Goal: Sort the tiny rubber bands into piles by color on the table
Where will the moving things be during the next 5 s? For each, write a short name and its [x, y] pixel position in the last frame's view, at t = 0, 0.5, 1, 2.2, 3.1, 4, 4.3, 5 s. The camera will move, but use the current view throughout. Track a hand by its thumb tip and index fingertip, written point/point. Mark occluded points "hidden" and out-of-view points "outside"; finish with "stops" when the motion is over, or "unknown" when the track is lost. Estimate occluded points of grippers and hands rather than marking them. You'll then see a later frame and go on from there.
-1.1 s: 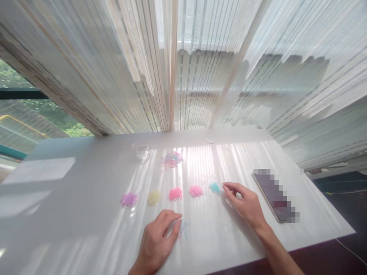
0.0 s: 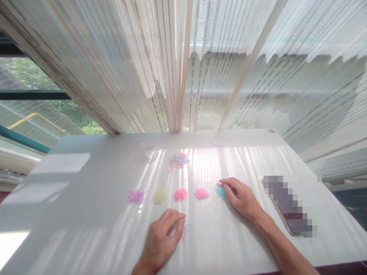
pink rubber band: hidden hidden hidden [196, 204] [196, 205] [197, 205] [197, 206] [209, 186]
left hand: [180, 221]/[185, 220] [176, 222]/[182, 222] [172, 226]/[175, 232] [189, 208]/[192, 209] [189, 209]/[193, 210] [189, 210]/[192, 211] [188, 210]/[192, 211] [184, 205]/[188, 205]
right hand: [225, 184]/[219, 183] [215, 170]/[212, 173] [216, 172]/[213, 175] [201, 205]/[199, 207] [201, 207]/[198, 209] [203, 208]/[199, 209] [203, 207]/[200, 209] [216, 188]/[210, 190]

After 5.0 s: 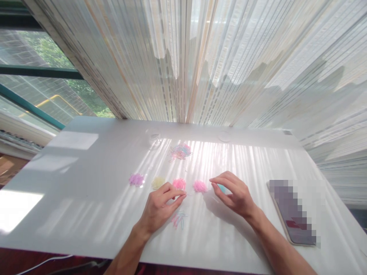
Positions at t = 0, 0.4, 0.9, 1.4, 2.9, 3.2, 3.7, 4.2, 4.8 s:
purple rubber band: [188, 192] [185, 191] [143, 184] [155, 186] [181, 184] [137, 179] [137, 181] hidden hidden
pink rubber band: [209, 180] [209, 179] [210, 176] [211, 174] [214, 174] [217, 169] [217, 166] [216, 169] [215, 170]
left hand: [181, 195]/[185, 195] [179, 194]/[182, 193] [139, 188]/[140, 188] [151, 190]/[153, 189] [176, 187]/[179, 187] [133, 182]/[134, 183] [132, 185]/[132, 183] [163, 207]/[168, 207] [133, 185]/[133, 183]
right hand: [215, 183]/[209, 184] [215, 182]/[210, 184] [216, 178]/[212, 180] [217, 177]/[213, 179] [220, 177]/[216, 179] [221, 171]/[219, 173] [221, 169]/[220, 171] [220, 171]/[218, 173] [220, 172]/[218, 175]

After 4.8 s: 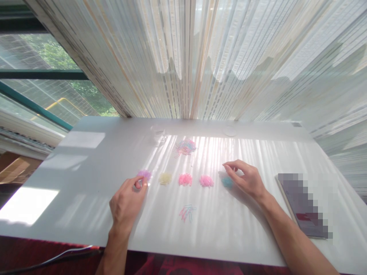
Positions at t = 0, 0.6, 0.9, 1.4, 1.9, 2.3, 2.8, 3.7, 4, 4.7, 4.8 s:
pink rubber band: [222, 164] [224, 163] [225, 164] [216, 175] [204, 179] hidden hidden hidden hidden hidden hidden
left hand: [141, 181]/[141, 179] [179, 183]/[180, 185] [204, 184]/[208, 187] [192, 193]/[196, 194] [189, 209]/[192, 211] [195, 201]/[199, 199] [205, 198]/[208, 186] [200, 197]/[204, 185] [182, 196]/[187, 192] [178, 211]/[183, 209] [178, 216]/[181, 211]
right hand: [227, 166]/[225, 169] [228, 166]/[226, 168] [230, 166]/[227, 168] [220, 177]/[217, 176] [206, 185]/[204, 180] [212, 182]/[208, 177] [218, 184]/[212, 181] [221, 180]/[215, 181] [221, 178]/[216, 178] [195, 215]/[191, 212] [194, 213]/[192, 212]

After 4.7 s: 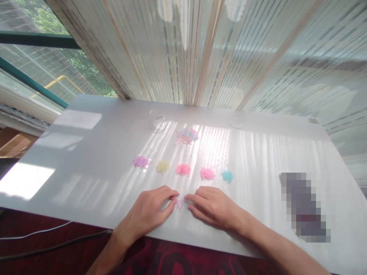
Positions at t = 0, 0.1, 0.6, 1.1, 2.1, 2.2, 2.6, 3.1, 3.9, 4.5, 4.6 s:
purple rubber band: hidden hidden [180, 202] [180, 200] [188, 196] stops
left hand: [173, 200]/[179, 198] [173, 205]/[177, 200] [174, 201]/[176, 205] [175, 199]/[178, 201] [184, 198]/[187, 198] stops
right hand: [191, 206]/[187, 202] [190, 204]/[187, 201] [191, 201]/[191, 204] [192, 200]/[192, 203] [195, 197]/[193, 200] [194, 200]/[193, 199] [195, 197]/[193, 198] [195, 198]/[193, 200] [197, 196]/[196, 199] [198, 197]/[198, 200] [198, 197]/[199, 199]

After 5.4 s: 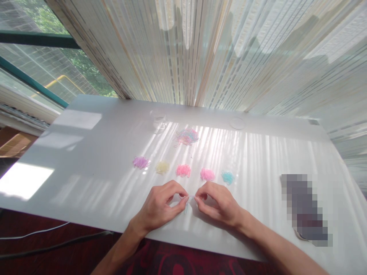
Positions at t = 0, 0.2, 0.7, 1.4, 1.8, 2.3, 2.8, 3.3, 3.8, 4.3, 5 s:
purple rubber band: [189, 196] [190, 196] [190, 197] [189, 197] [199, 189] [204, 186] [185, 179] [139, 163] [139, 165] [140, 164] hidden
pink rubber band: [194, 196] [194, 197] [193, 197] [194, 197] [204, 188] [208, 184] [209, 179] [208, 177] [208, 177] hidden hidden
left hand: [185, 196]/[186, 199] [185, 197]/[186, 200] [186, 197]/[188, 200] [186, 197]/[187, 199] [194, 189]/[196, 190] [198, 186]/[201, 187] [180, 181]/[183, 181] [135, 165]/[135, 163] [136, 169]/[135, 165] [136, 167]/[136, 166] [176, 196]/[179, 198]
right hand: [198, 197]/[198, 200] [198, 197]/[198, 200] [197, 199]/[195, 199] [199, 197]/[198, 200] [209, 188]/[206, 193] [214, 183]/[212, 187] [215, 182]/[210, 182] [214, 182]/[209, 182] [215, 182]/[209, 183] [210, 188]/[204, 189] [194, 199]/[194, 203]

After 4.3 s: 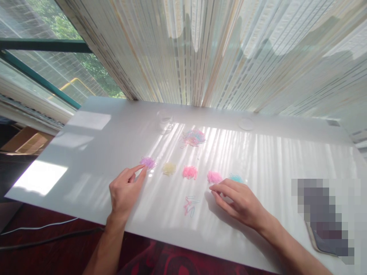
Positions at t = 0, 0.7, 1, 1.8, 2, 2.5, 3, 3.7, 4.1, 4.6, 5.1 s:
coral rubber band: hidden [189, 200] [187, 200] [198, 197] [199, 197] [200, 198] [199, 198] [198, 196] [197, 195] [191, 179] [184, 174]
pink rubber band: hidden hidden hidden [201, 197] [201, 197] [202, 198] [203, 198] [204, 197] [204, 196] [210, 188] [214, 183]
left hand: [143, 168]/[143, 166] [182, 198]/[185, 200] [181, 198]/[185, 202] [191, 199]/[195, 198] [196, 199]/[198, 198] [195, 199]/[198, 201] [196, 199]/[199, 201] [194, 197]/[197, 197] [193, 196]/[197, 196] [186, 182]/[189, 182] [178, 175]/[181, 176]
right hand: [217, 191]/[212, 192] [200, 202]/[200, 206] [200, 206]/[197, 202] [206, 199]/[204, 201] [206, 199]/[203, 201] [206, 200]/[205, 202] [207, 200]/[205, 203] [209, 198]/[207, 201] [209, 198]/[206, 200] [216, 191]/[211, 191] [221, 188]/[215, 189]

